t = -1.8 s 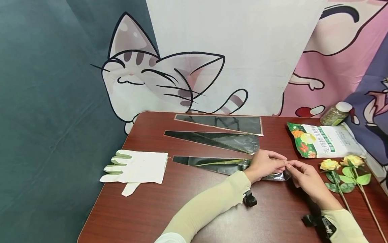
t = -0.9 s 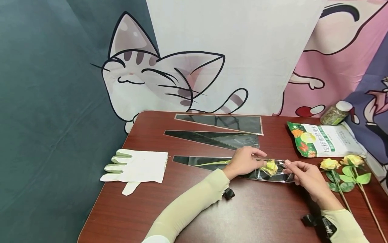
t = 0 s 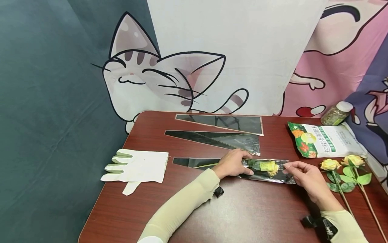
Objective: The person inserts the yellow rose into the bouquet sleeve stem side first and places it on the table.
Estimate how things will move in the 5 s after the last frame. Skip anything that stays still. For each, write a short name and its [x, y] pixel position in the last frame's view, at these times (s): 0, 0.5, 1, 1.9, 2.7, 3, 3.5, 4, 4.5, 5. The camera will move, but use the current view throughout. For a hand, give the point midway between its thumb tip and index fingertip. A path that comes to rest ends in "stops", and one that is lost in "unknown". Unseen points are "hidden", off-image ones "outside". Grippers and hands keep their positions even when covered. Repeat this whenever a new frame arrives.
black and clear bouquet sleeve: [221, 140] [221, 140] [221, 140] [213, 139] [215, 140] [214, 140] [215, 140] [215, 140] [216, 140] [218, 142]
left hand: [254, 167] [253, 167] [253, 166] [241, 143] [244, 145] [244, 144] [244, 144] [244, 144] [250, 143] [254, 141]
right hand: [286, 167] [289, 167] [292, 152] [261, 134] [258, 141] [258, 141] [258, 141] [259, 138] stops

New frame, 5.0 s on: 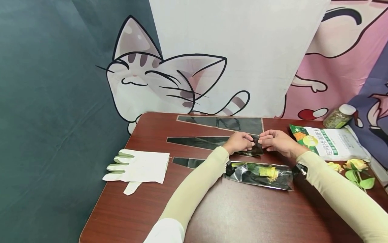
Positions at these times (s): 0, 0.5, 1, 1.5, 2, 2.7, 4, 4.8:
right hand: [260, 139] [261, 146] [262, 145] [260, 145] [263, 147] [263, 146] [300, 152] [339, 170]

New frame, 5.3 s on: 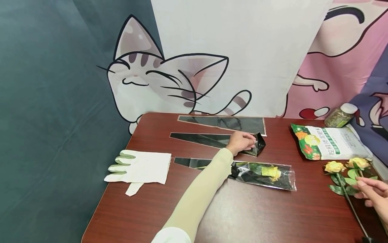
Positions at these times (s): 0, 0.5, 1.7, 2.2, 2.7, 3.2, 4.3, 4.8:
yellow rose: [343, 188] [343, 188] [347, 186] [345, 177] [340, 155] [332, 136] [311, 122] [303, 125]
right hand: [360, 180] [355, 193] [351, 203] [348, 190] [338, 168] [326, 148] [301, 128] [291, 131]

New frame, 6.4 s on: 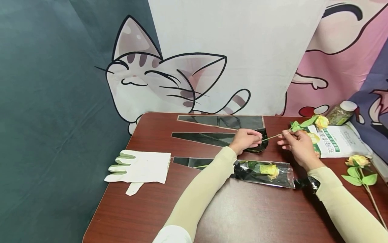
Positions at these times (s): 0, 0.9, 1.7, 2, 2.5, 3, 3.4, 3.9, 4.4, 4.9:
yellow rose: [289, 132] [283, 133] [281, 134] [279, 134] [276, 135] [272, 134] [272, 134] [269, 134] [267, 134] [266, 134]
right hand: [284, 132] [285, 132] [288, 132] [285, 133] [281, 135] [288, 132] [298, 129] [298, 130] [297, 131] [289, 132]

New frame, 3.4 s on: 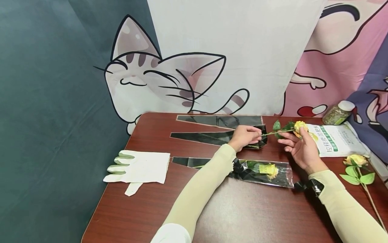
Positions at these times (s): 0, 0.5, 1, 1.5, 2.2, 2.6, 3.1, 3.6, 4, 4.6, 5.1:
yellow rose: [271, 134] [268, 134] [265, 134] [264, 134] [264, 134] [268, 136] [269, 135] [267, 136] [265, 137] [257, 142] [252, 141]
right hand: [297, 128] [297, 130] [295, 130] [288, 132] [283, 134] [275, 137] [275, 134] [271, 135] [266, 137] [259, 138] [263, 135]

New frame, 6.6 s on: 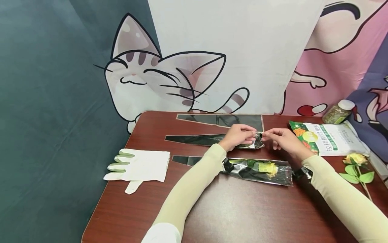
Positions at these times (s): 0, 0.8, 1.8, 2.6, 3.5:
black and clear bouquet sleeve: [218, 140] [223, 141] [228, 143] [231, 145] [234, 148]
yellow rose: [246, 142] [231, 141] [237, 142] [240, 144] [243, 147]
left hand: [257, 132] [224, 137] [224, 140] [225, 142] [225, 128]
right hand: [264, 134] [259, 139] [264, 137] [272, 141] [273, 126]

